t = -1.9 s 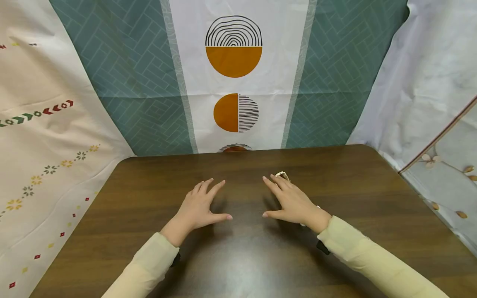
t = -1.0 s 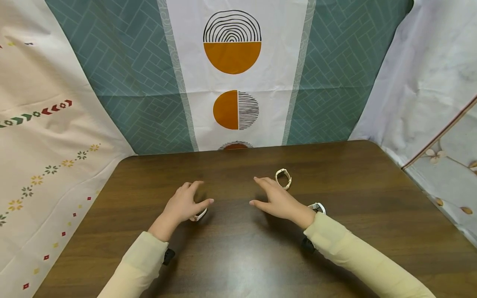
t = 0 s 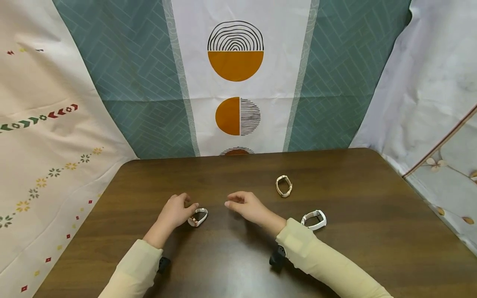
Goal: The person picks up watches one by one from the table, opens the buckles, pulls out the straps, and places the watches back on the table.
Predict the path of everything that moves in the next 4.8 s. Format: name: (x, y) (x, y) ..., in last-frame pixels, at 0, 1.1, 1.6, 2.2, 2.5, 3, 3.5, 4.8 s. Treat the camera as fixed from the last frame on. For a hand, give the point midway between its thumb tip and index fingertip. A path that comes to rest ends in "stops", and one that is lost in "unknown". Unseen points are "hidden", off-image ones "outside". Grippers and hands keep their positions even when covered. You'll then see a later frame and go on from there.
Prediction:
white-strap watch with round rose-gold face: (198, 217) (198, 217) (198, 217) (199, 217) (201, 212) (209, 202) (221, 198) (233, 201)
left hand: (191, 204) (192, 211) (193, 212) (193, 211) (195, 204) (202, 197) (215, 191) (230, 194)
right hand: (224, 201) (206, 208) (203, 211) (205, 210) (206, 204) (212, 195) (224, 190) (237, 195)

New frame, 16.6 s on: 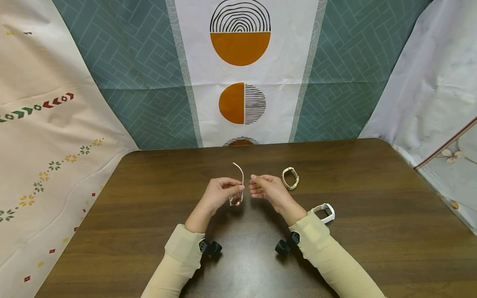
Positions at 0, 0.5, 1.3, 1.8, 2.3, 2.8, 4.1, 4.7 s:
right hand: (248, 181) (239, 195) stops

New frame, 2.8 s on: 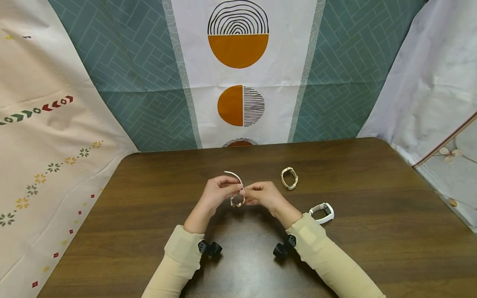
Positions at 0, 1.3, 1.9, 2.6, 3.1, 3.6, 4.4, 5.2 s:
white-strap watch with round rose-gold face: (238, 193) (236, 193) (236, 192) (237, 193) (239, 192) (239, 190) (238, 188) (215, 193)
left hand: (238, 185) (236, 182) (234, 182) (231, 180) (227, 178) (224, 176) (221, 176) (201, 181)
right hand: (239, 193) (238, 196) (238, 195) (238, 196) (238, 196) (240, 195) (241, 190) (219, 192)

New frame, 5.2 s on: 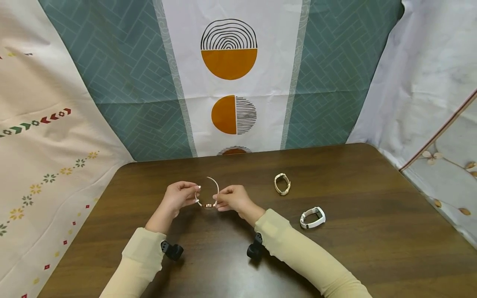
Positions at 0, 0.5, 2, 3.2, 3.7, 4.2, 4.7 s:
left hand: (196, 187) (193, 192) (193, 190) (228, 169) (253, 171) (266, 176) (275, 181)
right hand: (213, 197) (205, 204) (211, 204) (244, 175) (267, 168) (280, 171) (285, 177)

